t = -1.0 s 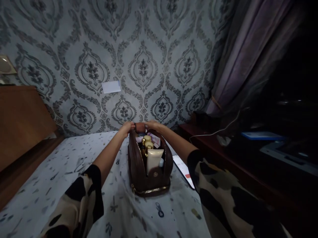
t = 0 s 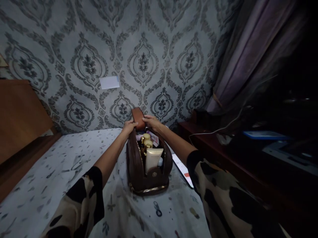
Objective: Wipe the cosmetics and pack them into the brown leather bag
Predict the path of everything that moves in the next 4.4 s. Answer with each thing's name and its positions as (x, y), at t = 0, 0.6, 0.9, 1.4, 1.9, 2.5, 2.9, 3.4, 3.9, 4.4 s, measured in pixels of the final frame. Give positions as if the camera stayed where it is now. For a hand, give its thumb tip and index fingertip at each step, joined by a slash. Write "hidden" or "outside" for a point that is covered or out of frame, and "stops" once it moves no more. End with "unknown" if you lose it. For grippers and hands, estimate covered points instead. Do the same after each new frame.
left hand: (140, 123)/(138, 121) (140, 124)/(140, 119) (141, 123)/(143, 119) (141, 125)/(143, 123) (139, 130)/(142, 125) (142, 133)/(140, 125) (149, 150)/(145, 132) (154, 168)/(149, 139) (149, 156)/(148, 141) (147, 153)/(149, 136)
right hand: (139, 117)/(141, 116) (145, 116)/(148, 117) (148, 119)/(148, 119) (148, 126)/(149, 124) (150, 134)/(149, 130) (146, 138)/(143, 133) (148, 143)/(147, 136) (153, 143)/(150, 137) (153, 146)/(152, 138) (154, 146)/(151, 137)

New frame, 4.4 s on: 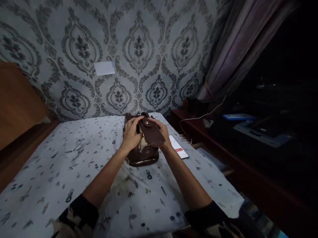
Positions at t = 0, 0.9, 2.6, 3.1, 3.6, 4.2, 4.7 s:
right hand: (149, 126)/(146, 119) (151, 133)/(145, 123) (150, 134)/(147, 123) (151, 134)/(147, 124) (150, 134)/(146, 124) (150, 134)/(146, 124) (149, 130)/(146, 120)

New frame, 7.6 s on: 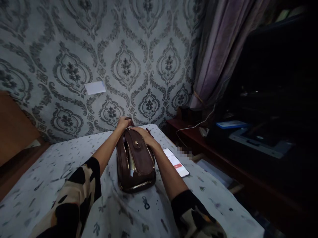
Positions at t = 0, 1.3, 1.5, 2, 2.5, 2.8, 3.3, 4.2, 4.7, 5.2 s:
left hand: (133, 119)/(132, 120) (124, 124)/(124, 126) (124, 124)/(124, 126) (132, 126)/(131, 126) (133, 125)/(130, 126) (133, 125)/(131, 126) (124, 126)/(121, 129) (127, 127)/(126, 127) (133, 124)/(133, 126) (132, 124)/(131, 126)

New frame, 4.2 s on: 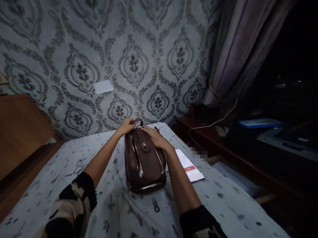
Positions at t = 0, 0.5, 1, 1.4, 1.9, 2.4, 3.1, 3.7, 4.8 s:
left hand: (135, 126)/(134, 126) (141, 123)/(140, 125) (140, 123)/(139, 125) (140, 122)/(139, 125) (131, 127)/(131, 126) (129, 126)/(131, 126) (128, 125)/(130, 126) (128, 124)/(131, 125) (143, 126)/(143, 126)

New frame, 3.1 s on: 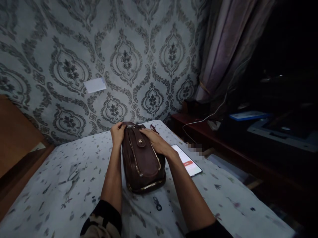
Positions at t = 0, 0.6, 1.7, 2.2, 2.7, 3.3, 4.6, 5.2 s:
left hand: (125, 125)/(127, 126) (125, 124)/(127, 125) (140, 125)/(139, 124) (138, 124)/(137, 127) (139, 125)/(137, 127) (139, 125)/(138, 128) (140, 126)/(137, 128) (137, 126)/(137, 126)

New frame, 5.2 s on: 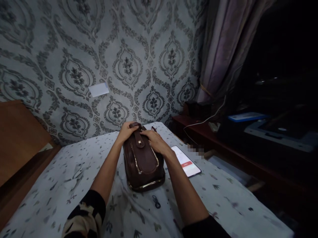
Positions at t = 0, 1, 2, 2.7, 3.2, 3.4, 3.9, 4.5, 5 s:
left hand: (137, 128)/(138, 127) (128, 126)/(128, 129) (129, 129)/(129, 132) (129, 129)/(129, 132) (129, 129)/(129, 132) (129, 130)/(129, 133) (128, 131)/(129, 133) (129, 131)/(128, 135) (129, 131)/(127, 136)

